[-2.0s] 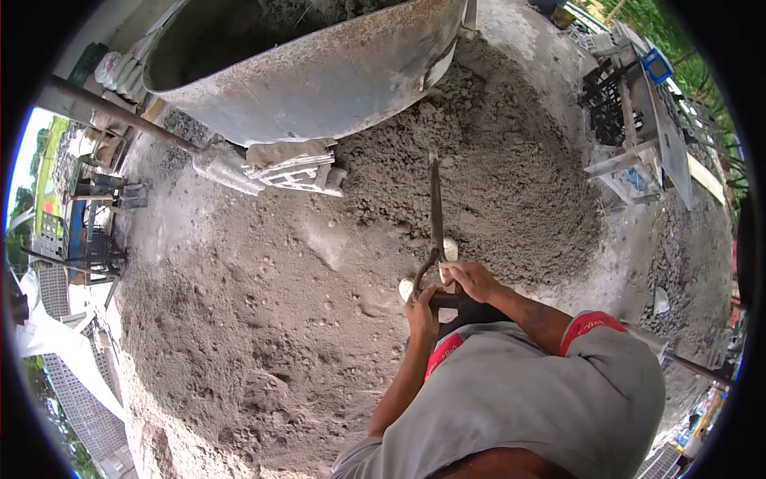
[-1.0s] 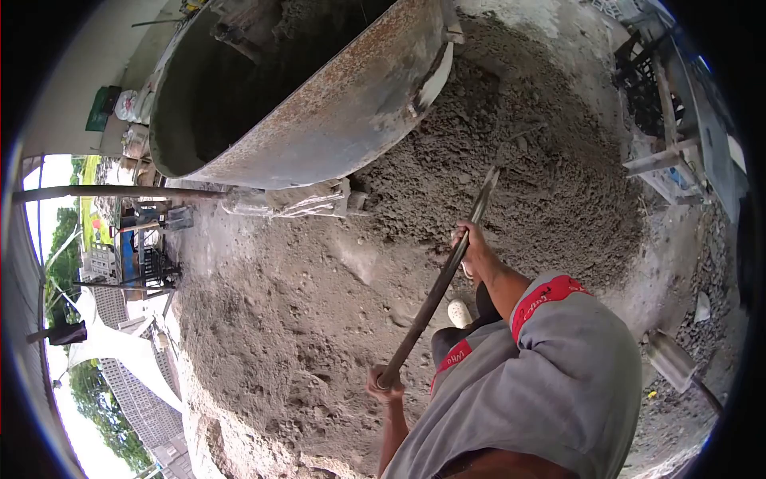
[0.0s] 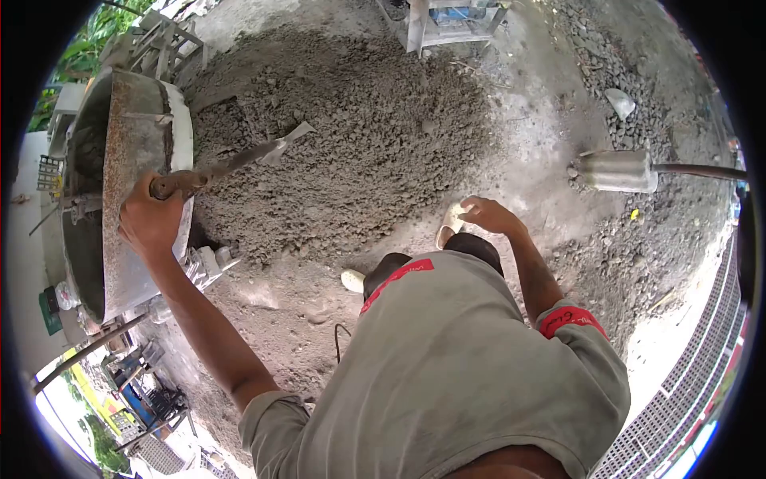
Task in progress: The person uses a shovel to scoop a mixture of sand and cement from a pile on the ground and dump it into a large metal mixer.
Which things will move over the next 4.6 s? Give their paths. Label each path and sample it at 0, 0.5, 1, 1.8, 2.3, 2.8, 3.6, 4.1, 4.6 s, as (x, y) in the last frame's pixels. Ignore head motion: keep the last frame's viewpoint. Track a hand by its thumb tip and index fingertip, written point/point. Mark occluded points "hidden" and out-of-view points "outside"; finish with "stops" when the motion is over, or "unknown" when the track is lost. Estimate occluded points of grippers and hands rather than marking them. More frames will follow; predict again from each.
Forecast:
metal shovel with D-handle: (239, 160) (268, 98) (273, 1) (256, 6) (220, 15) (193, 24) outside outside (240, 15)
left hand: (172, 192)/(160, 184) (195, 154)/(193, 142) (232, 24)/(238, 14) (239, 13)/(239, 9) (232, 31)/(233, 36) (206, 10)/(205, 13) outside outside outside
right hand: (461, 218)/(462, 206) (458, 104)/(447, 93) (424, 3)/outside outside outside outside outside outside (247, 27)/(243, 25)

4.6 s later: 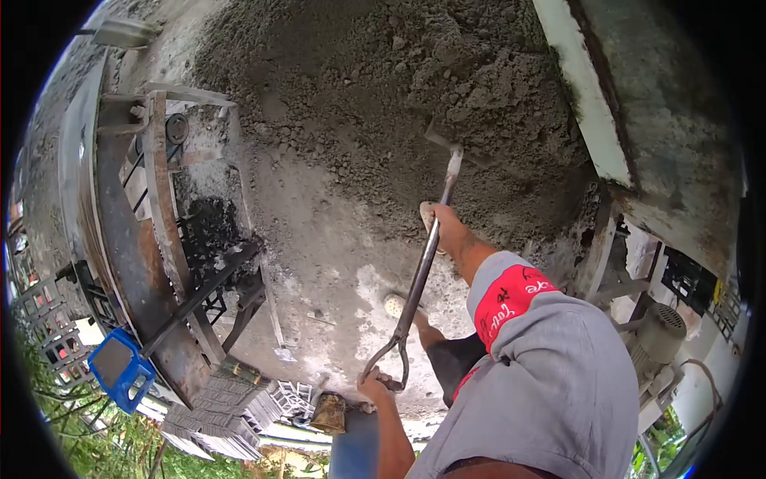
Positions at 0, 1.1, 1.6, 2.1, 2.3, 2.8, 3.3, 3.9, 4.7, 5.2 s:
metal shovel with D-handle: (433, 237) (411, 287) (430, 347) (525, 273) (522, 275) (626, 221) (464, 382) (519, 387) (492, 298) (473, 342)
left hand: (377, 368)/(373, 369) (415, 428)/(410, 429) (392, 463)/(394, 466) (478, 388)/(476, 389) (481, 409)/(480, 410) (570, 363)/(567, 381) (416, 474)/(413, 475) (480, 426)/(479, 430) (456, 351)/(456, 352) (424, 396)/(419, 393)
right hand: (428, 203)/(433, 209) (382, 241)/(397, 248) (418, 347)/(422, 350) (516, 250)/(517, 254) (508, 263)/(510, 268) (551, 117)/(566, 142) (438, 369)/(441, 370) (489, 396)/(489, 396) (467, 327)/(471, 318) (458, 358)/(452, 346)

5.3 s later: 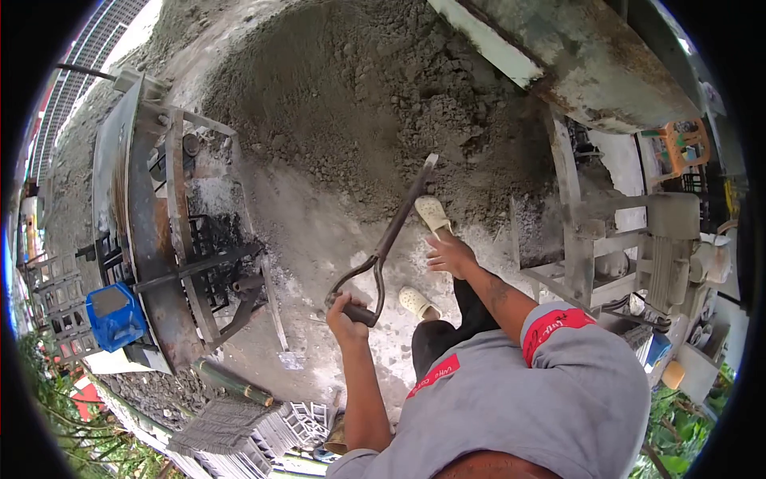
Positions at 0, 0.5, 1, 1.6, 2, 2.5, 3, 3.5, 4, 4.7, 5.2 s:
metal shovel with D-handle: (403, 211) (433, 205) (355, 98) (337, 187) (365, 326) (465, 357) (500, 385) (451, 398) (331, 228) (287, 95) (318, 122)
left hand: (349, 295)/(342, 294) (403, 341)/(398, 346) (404, 299)/(402, 306) (334, 383)/(331, 384) (354, 433)/(343, 437) (434, 405)/(426, 404) (480, 418)/(477, 416) (429, 442)/(423, 429) (231, 361)/(236, 376) (238, 136)/(238, 149) (281, 177)/(279, 178)
right hand: (432, 239)/(427, 242) (423, 186)/(426, 192) (338, 83)/(348, 85) (312, 177)/(321, 186) (340, 335)/(342, 332) (468, 379)/(469, 369) (469, 388)/(466, 378) (430, 349)/(421, 335) (327, 206)/(329, 214) (291, 141)/(289, 144) (326, 176)/(335, 171)

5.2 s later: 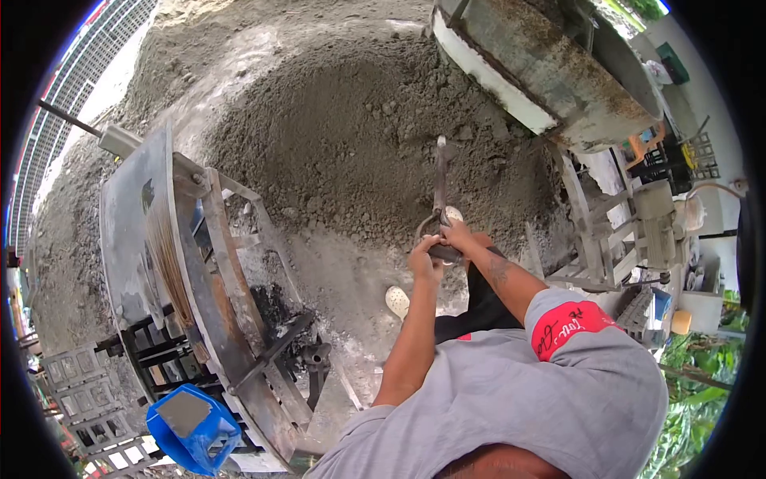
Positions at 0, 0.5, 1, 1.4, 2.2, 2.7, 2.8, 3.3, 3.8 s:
metal shovel with D-handle: (440, 186) (414, 194) (415, 63) outside (407, 39) outside (438, 24) (427, 49) hidden
left hand: (434, 238)/(431, 239) (373, 270)/(368, 275) (390, 35)/(376, 16) unknown
right hand: (439, 232)/(441, 228) (422, 202)/(418, 219) (398, 86)/(390, 98) (371, 6)/(378, 2) (398, 67)/(402, 69) outside (417, 28)/(419, 27) (416, 68)/(422, 72) unknown

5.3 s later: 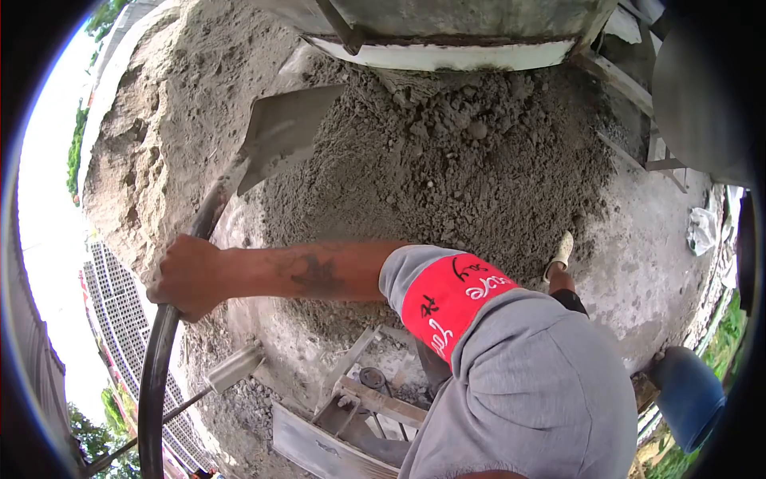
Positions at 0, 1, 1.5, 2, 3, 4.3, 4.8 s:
metal shovel with D-handle: hidden (343, 298) (230, 255) (405, 140) (289, 297) hidden (525, 434)

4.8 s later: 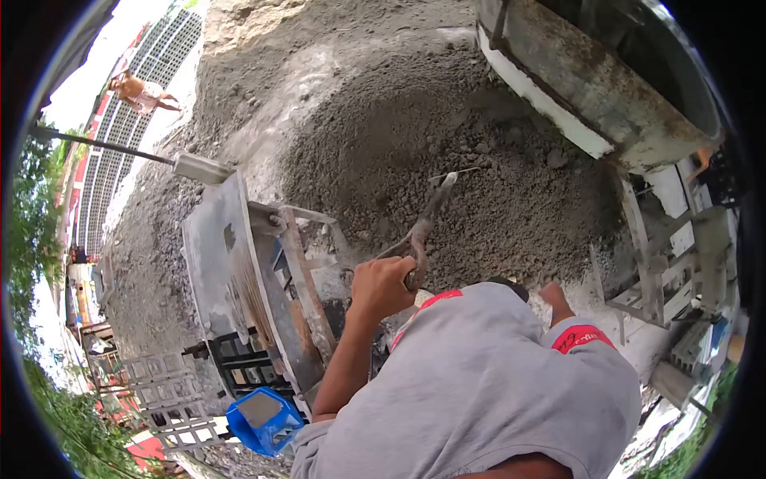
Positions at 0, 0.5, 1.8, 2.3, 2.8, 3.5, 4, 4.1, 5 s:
metal shovel with D-handle: (433, 207) (361, 204) (259, 32) (295, 47) (285, 3) outside outside outside outside
left hand: (407, 276)/(401, 272) (356, 264)/(358, 255) (211, 44)/(206, 44) (255, 47)/(259, 46) (247, 1)/outside outside outside outside outside
right hand: (538, 288)/(542, 291) (460, 214)/(453, 227) (300, 28)/(300, 32) (324, 58)/(323, 59) (319, 13)/(314, 16) outside outside outside outside

